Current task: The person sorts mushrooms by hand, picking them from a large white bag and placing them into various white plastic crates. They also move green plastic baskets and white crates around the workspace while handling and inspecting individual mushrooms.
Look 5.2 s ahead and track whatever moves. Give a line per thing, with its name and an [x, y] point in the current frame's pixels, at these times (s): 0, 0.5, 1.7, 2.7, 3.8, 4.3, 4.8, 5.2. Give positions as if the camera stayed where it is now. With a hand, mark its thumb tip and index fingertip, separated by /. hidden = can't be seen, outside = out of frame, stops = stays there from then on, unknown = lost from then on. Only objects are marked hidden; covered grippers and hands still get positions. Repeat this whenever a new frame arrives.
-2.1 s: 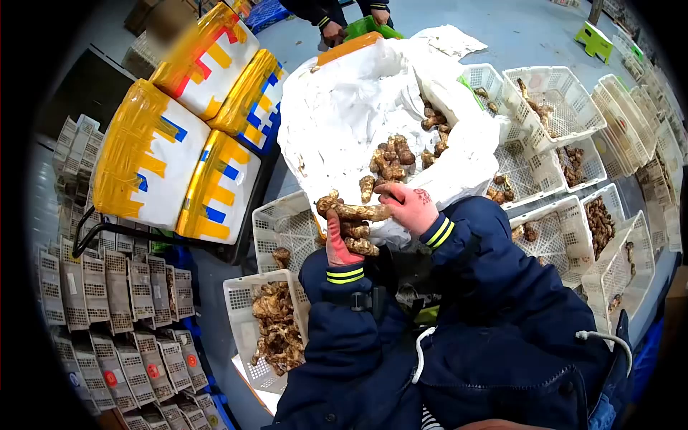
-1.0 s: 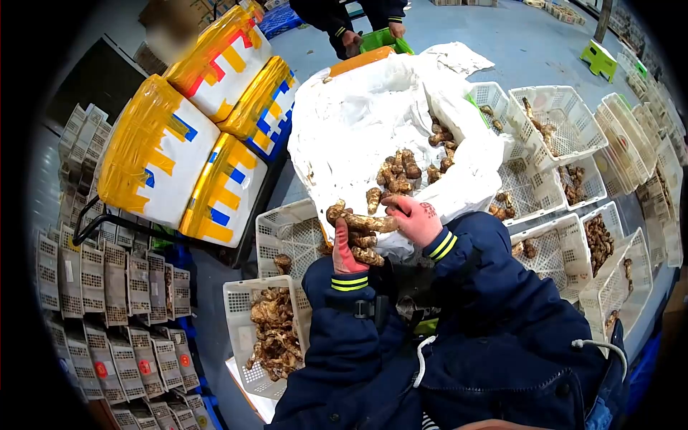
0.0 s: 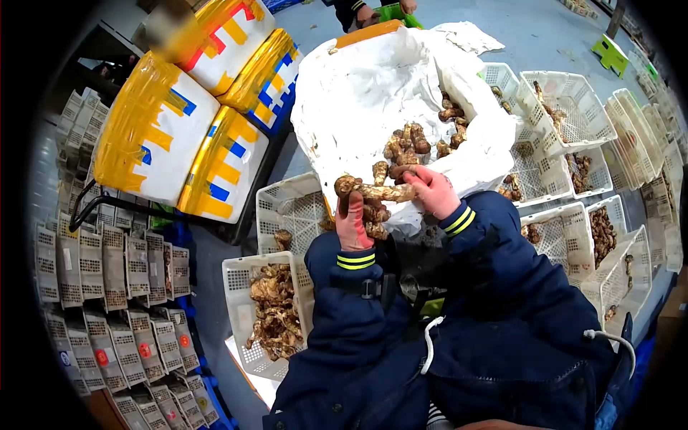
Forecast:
long brown-capped mushroom: [376, 191] [386, 186] [260, 46] [340, 189] [255, 229] [204, 236] [498, 208] [612, 238]
handful of mushrooms: [375, 220] [377, 229] [374, 218] [382, 235] [272, 235] [241, 260] [455, 279] [545, 292]
green plastic basket: hidden hidden [254, 94] [264, 156] [294, 144] [231, 149] [496, 187] [614, 198]
left hand: [351, 192]/[352, 181] [368, 199]/[368, 185] [348, 188]/[368, 182] [371, 200]/[387, 198] [251, 230]/[267, 215] [204, 241]/[224, 214] [482, 207]/[493, 218] [559, 231]/[572, 248]
right hand: [407, 176]/[402, 170] [391, 205]/[391, 192] [267, 58]/[274, 45] [358, 193]/[361, 198] [290, 146]/[292, 145] [314, 123]/[307, 121] [554, 255]/[554, 246] [609, 277]/[615, 269]

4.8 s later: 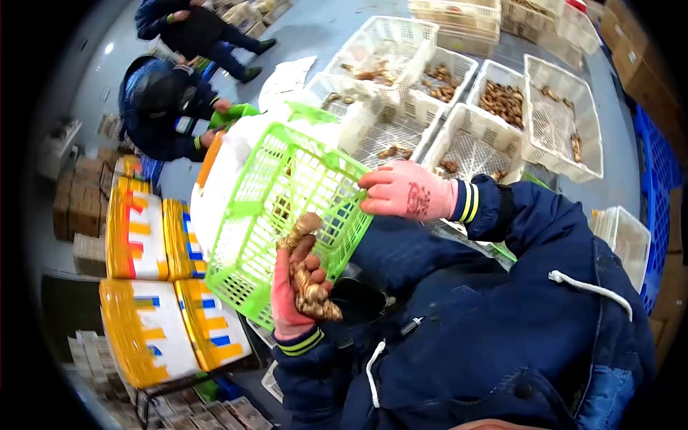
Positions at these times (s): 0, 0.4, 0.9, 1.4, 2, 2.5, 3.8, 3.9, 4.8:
long brown-capped mushroom: [300, 231] [468, 112] [503, 113] [479, 114] [471, 130] [562, 247] [574, 233] [572, 225] [468, 150]
handful of mushrooms: [313, 295] [382, 248] [372, 242] [365, 226] [370, 236] [355, 294] [398, 279] [399, 280] [331, 295]
green plastic basket: [288, 220] [431, 86] [472, 87] [461, 86] [453, 92] [570, 196] [559, 217] [554, 216] [438, 145]
left hand: [281, 246]/[308, 236] [348, 199]/[384, 190] [340, 202]/[369, 195] [338, 190]/[363, 186] [337, 196]/[367, 187] [321, 245]/[356, 236] [367, 227]/[398, 218] [369, 228]/[403, 220] [295, 262]/[315, 250]
right hand: [385, 206]/[372, 203] [505, 138]/[500, 127] [501, 125]/[501, 117] [453, 119]/[456, 104] [479, 144]/[471, 136] [561, 263]/[559, 255] [561, 250]/[559, 247] [559, 247]/[558, 247] [467, 173]/[455, 165]

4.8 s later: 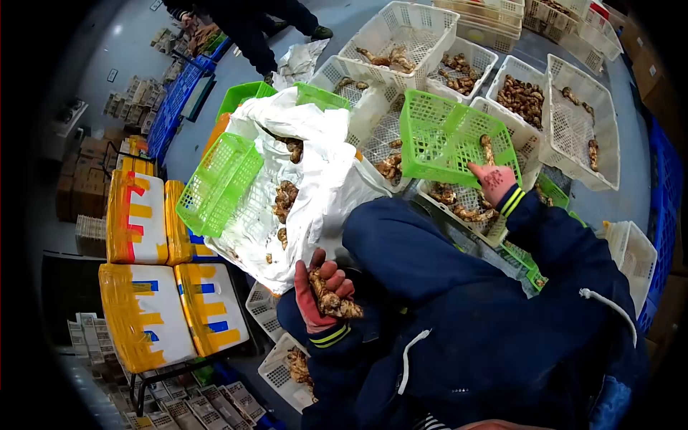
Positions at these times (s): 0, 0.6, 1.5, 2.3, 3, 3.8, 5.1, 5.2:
long brown-capped mushroom: [488, 149] [499, 124] [623, 138] [624, 139] [630, 122] [518, 165] [448, 143] [448, 143]
handful of mushrooms: [333, 299] [343, 270] [353, 275] [362, 268] [370, 259] [372, 262] [384, 246] [390, 242]
green plastic basket: [457, 142] [469, 120] [604, 118] [609, 115] [610, 103] [497, 156] [432, 144] [432, 144]
left hand: [296, 261]/[319, 249] [311, 235]/[332, 224] [321, 231]/[346, 220] [330, 222]/[357, 213] [340, 214]/[366, 205] [342, 217]/[369, 207] [355, 204]/[382, 198] [360, 199]/[387, 194]
right hand: [485, 174]/[473, 164] [481, 139]/[478, 134] [616, 148]/[611, 138] [621, 153]/[617, 143] [624, 130]/[619, 118] [504, 184]/[499, 180] [433, 176]/[435, 174] [433, 176]/[434, 174]

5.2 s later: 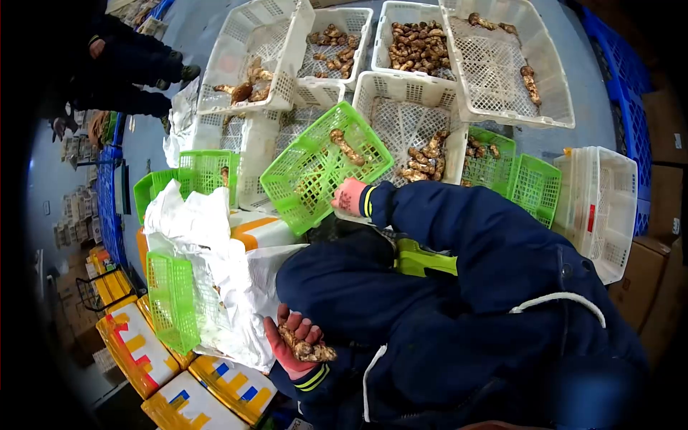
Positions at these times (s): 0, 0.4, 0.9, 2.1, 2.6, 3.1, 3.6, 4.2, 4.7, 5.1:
long brown-capped mushroom: [347, 147] [388, 157] [431, 182] stops
handful of mushrooms: [306, 347] [305, 353] [306, 354] [312, 352] [313, 348] [310, 360] [306, 348] [300, 323] [301, 326] [306, 342]
green plastic basket: [326, 168] [375, 160] [399, 184] [398, 191] stops
white plastic crate: [505, 64] [505, 64] [505, 64] [501, 119] [484, 114] stops
thick brown-capped mushroom: [531, 85] [531, 85] [531, 85] [531, 85] [517, 117] [433, 182] [402, 210] stops
small brown mushrooms: [491, 24] [491, 24] [491, 24] [491, 24] [491, 24] [491, 24] [491, 24] [465, 61] [465, 65] [453, 3]
left hand: [263, 318]/[282, 303] [262, 324]/[279, 309] [265, 325]/[283, 309] [268, 321]/[289, 304] [269, 315]/[287, 298] [263, 330]/[283, 315] [263, 322]/[280, 305] [263, 294]/[280, 281] [262, 298]/[278, 285] [263, 313]/[281, 300]
right hand: [341, 202]/[342, 200] [376, 205]/[372, 199] [401, 218]/[401, 213] [556, 200]/[551, 184] [523, 122]/[527, 117] [447, 187]/[437, 171] [448, 94]/[445, 83] [471, 67]/[472, 53] [468, 73]/[473, 57] [445, 12]/outside

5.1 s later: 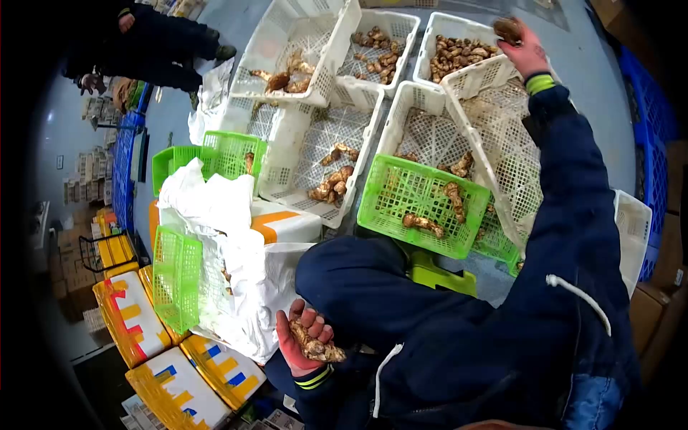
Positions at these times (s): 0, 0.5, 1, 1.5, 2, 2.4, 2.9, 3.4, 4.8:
long brown-capped mushroom: [456, 201] [456, 201] [456, 201] [456, 201] [456, 201] [470, 190] [529, 128] [542, 74] hidden
handful of mushrooms: [316, 345] [311, 367] [311, 384] [313, 372] [316, 378] [316, 378] [313, 377] [317, 360] [245, 363]
green plastic basket: [424, 205] [424, 205] [424, 205] [424, 205] [421, 205] [432, 183] [531, 120] [543, 71] [551, 73]
white plastic crate: [507, 145] [525, 145] [583, 81] [599, 133] stops
thick brown-capped mushroom: [424, 225] [424, 225] [424, 225] [424, 225] [424, 225] [426, 210] [536, 156] [553, 105] hidden
left hand: [276, 310]/[298, 300] [268, 335]/[288, 325] [263, 354]/[286, 342] [266, 341]/[288, 327] [268, 345]/[289, 334] [267, 345]/[289, 334] [265, 345]/[286, 332] [271, 326]/[294, 313] [229, 364]/[226, 357]
right hand: [499, 37]/[511, 15] [498, 216]/[511, 197] [585, 129]/[594, 122] [479, 190]/[485, 183] [470, 215]/[477, 217] [491, 205]/[491, 210] [530, 155]/[522, 159] [557, 107]/[551, 109] [244, 382]/[222, 366]

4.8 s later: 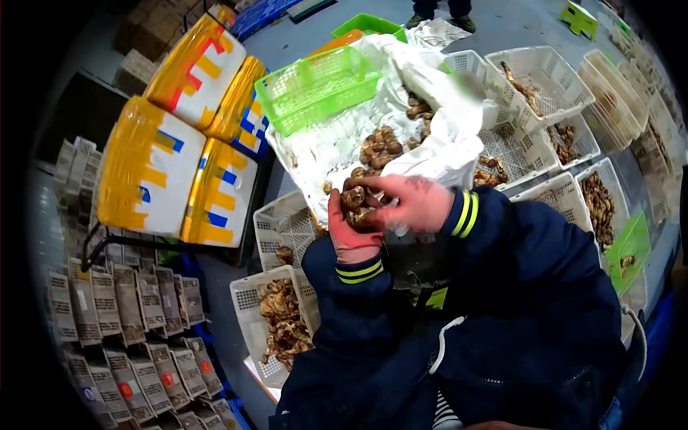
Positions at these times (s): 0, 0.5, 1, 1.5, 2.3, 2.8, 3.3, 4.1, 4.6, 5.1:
handful of mushrooms: [357, 205] [319, 205] [368, 215] [517, 238] [520, 242] [522, 243] [512, 234] [508, 186] [511, 191] [501, 190]
green plastic basket: [318, 89] [315, 91] [566, 145] [583, 251] [583, 316] [595, 278] [593, 207] [604, 160] [601, 151] [603, 158]
left hand: [330, 190]/[346, 179] [294, 190]/[302, 179] [346, 178]/[361, 171] [521, 194]/[532, 203] [523, 198]/[536, 208] [526, 200]/[538, 209] [511, 191]/[525, 200] [492, 152]/[505, 159] [499, 158]/[510, 165] [487, 159]/[500, 164]
right hand: [377, 215]/[362, 179] [333, 98]/[329, 90] [581, 200]/[586, 183] [566, 270]/[571, 263] [566, 330]/[568, 330] [575, 303]/[580, 296] [593, 242]/[594, 233] [583, 151]/[596, 140] [590, 152]/[590, 152] [583, 155]/[585, 155]

